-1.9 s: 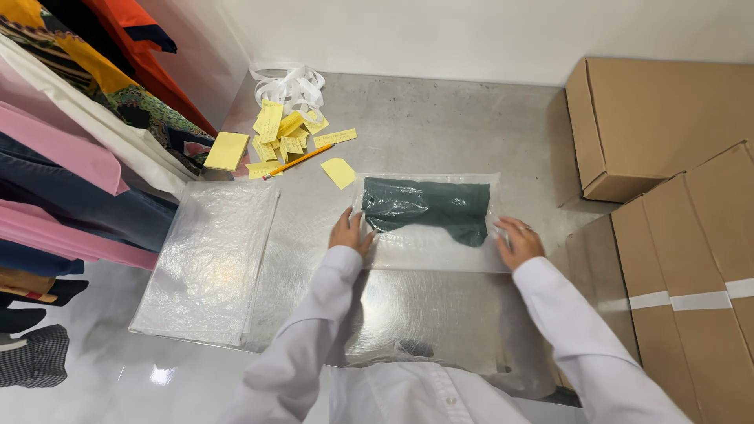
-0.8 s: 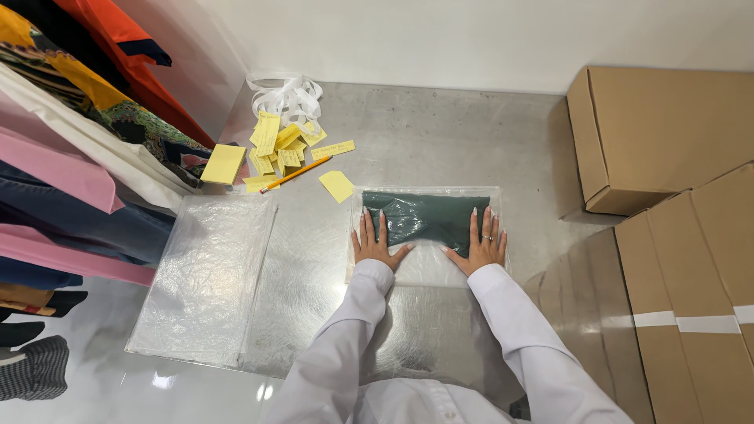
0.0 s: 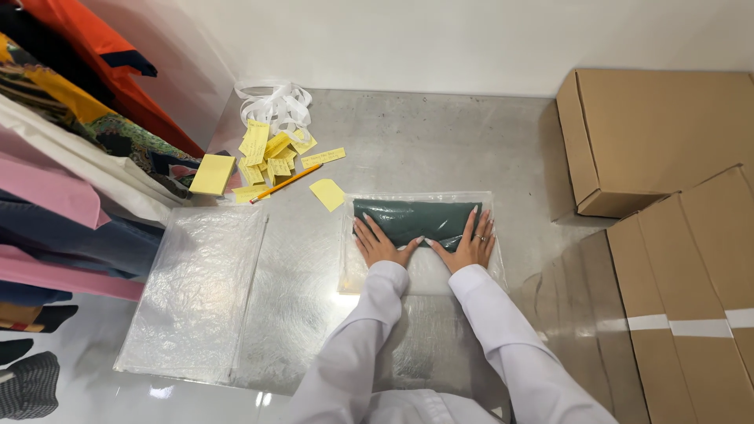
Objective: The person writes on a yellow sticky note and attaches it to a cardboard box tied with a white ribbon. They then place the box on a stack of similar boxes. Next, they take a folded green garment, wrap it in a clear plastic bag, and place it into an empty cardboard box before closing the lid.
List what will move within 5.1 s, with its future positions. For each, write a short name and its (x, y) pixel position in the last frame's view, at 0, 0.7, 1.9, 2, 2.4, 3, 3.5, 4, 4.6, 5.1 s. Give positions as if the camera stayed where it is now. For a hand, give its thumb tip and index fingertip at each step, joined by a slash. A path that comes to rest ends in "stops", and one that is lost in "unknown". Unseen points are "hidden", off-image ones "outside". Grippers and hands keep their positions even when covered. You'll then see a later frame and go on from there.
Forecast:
green garment in clear plastic bag: (419, 238) (419, 233) (418, 242) (420, 241) (421, 244) (249, 282) (233, 287) (230, 291) (218, 283) (218, 283)
left hand: (424, 239)/(367, 215) (423, 236)/(367, 213) (360, 247)/(334, 227) (356, 237)/(331, 226) (354, 232)/(348, 233) (176, 307)/(174, 303) (157, 314)/(153, 312) (154, 309)/(156, 306) (349, 236)/(350, 238) (402, 205)/(402, 207)
right hand: (428, 243)/(474, 207) (426, 242)/(472, 208) (484, 246)/(502, 226) (487, 237)/(503, 226) (486, 229)/(500, 216) (317, 247)/(327, 246) (308, 250)/(315, 248) (320, 252)/(322, 249) (520, 247)/(522, 246) (593, 211)/(579, 234)

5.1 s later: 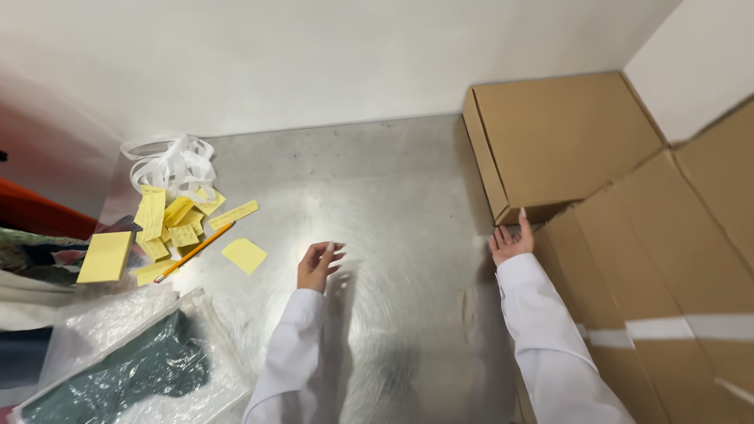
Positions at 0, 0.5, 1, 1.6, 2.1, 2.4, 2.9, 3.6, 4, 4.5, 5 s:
green garment in clear plastic bag: (135, 377) (135, 377) (135, 377) (135, 377) (135, 377) (135, 377) (135, 377) (135, 377) (135, 377) (175, 362) (194, 345)
cardboard box with hinged lid: (563, 141) (551, 141) (416, 186) (363, 242) (386, 264) (382, 272) (378, 195) (372, 183) (391, 172) stops
left hand: (332, 245)/(334, 245) (289, 243)/(291, 245) (305, 274)/(301, 272) (309, 292)/(309, 296) (284, 281)/(286, 284) (293, 243)/(276, 221) (263, 127)/(251, 114) (261, 160)/(260, 152) (139, 314)/(152, 307) (53, 400)/(53, 400) (72, 381)/(73, 381)
right hand: (522, 212)/(516, 233) (491, 184)/(488, 215) (355, 243)/(376, 261) (370, 311)/(370, 319) (435, 323)/(440, 329) (457, 263)/(444, 254) (509, 200)/(491, 190) (492, 196)/(474, 183) (347, 244)/(354, 264) (199, 302)/(209, 309) (238, 291)/(262, 273)

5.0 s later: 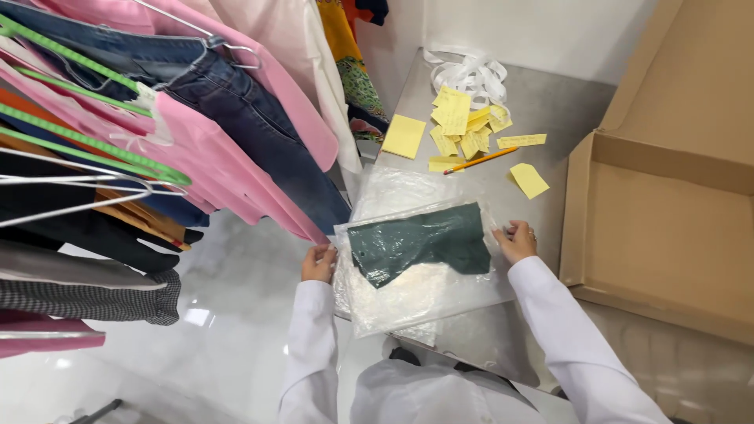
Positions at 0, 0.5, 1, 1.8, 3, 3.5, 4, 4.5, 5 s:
green garment in clear plastic bag: (422, 259) (423, 265) (461, 267) (681, 224) (666, 247) (666, 247) (666, 247) hidden hidden
cardboard box with hinged lid: (677, 171) (677, 171) (677, 171) (677, 171) (699, 178) (680, 180) (726, 248) (704, 280) (675, 276)
left hand: (335, 245)/(329, 245) (349, 267)/(340, 274) (376, 267)/(363, 270) (602, 192)/(602, 171) (616, 140)/(582, 132) (598, 153)/(587, 153) (629, 230)/(624, 195) (563, 319)/(556, 266) (507, 309)/(509, 294)
right hand: (493, 231)/(512, 224) (497, 237)/(498, 247) (559, 242)/(555, 247) outside outside outside outside outside outside

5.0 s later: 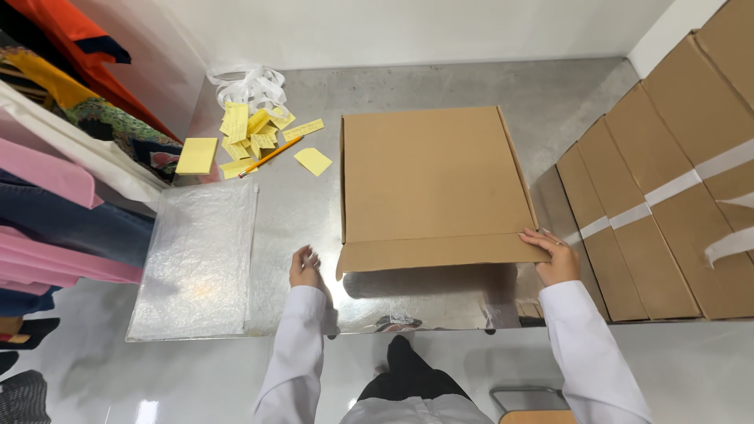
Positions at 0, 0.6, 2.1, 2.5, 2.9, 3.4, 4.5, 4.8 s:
cardboard box with hinged lid: (434, 188) (431, 167) (436, 143) stops
single yellow sticky note: (313, 161) (313, 161) (313, 161) (313, 161) (312, 147) (306, 153) (243, 180) (228, 178)
left hand: (307, 257)/(309, 246) (354, 203)/(341, 198) (353, 203)/(348, 202) (306, 203)/(313, 202) (295, 198)/(300, 197) (289, 199)/(294, 197) (236, 178)/(238, 178) (223, 178)/(228, 179)
right hand: (540, 260)/(519, 236) (522, 226)/(511, 198) (321, 186)/(320, 165) (323, 188)/(330, 166) (293, 177)/(298, 150) (302, 164)/(318, 141) (263, 174)/(262, 185) (253, 189)/(255, 190)

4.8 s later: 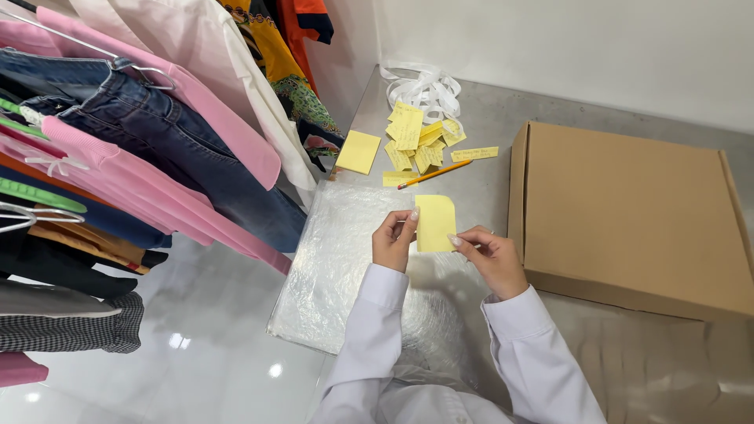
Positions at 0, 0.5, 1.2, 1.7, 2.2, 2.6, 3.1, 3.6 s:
single yellow sticky note: (435, 223) (446, 222) (456, 224) (451, 222) (452, 228) (443, 235) (433, 241) (404, 235)
left hand: (416, 214)/(417, 214) (463, 253)/(452, 220) (458, 256)/(451, 231) (457, 255)/(450, 229) (429, 230)/(433, 240) (414, 236)/(417, 248) (406, 232)/(410, 242) (379, 227)/(381, 243)
right hand: (454, 241)/(452, 241) (464, 232)/(465, 240) (472, 242)/(469, 235) (466, 241)/(465, 239) (466, 235)/(471, 235) (474, 225)/(473, 219) (452, 233)/(451, 241) (436, 201)/(435, 192)

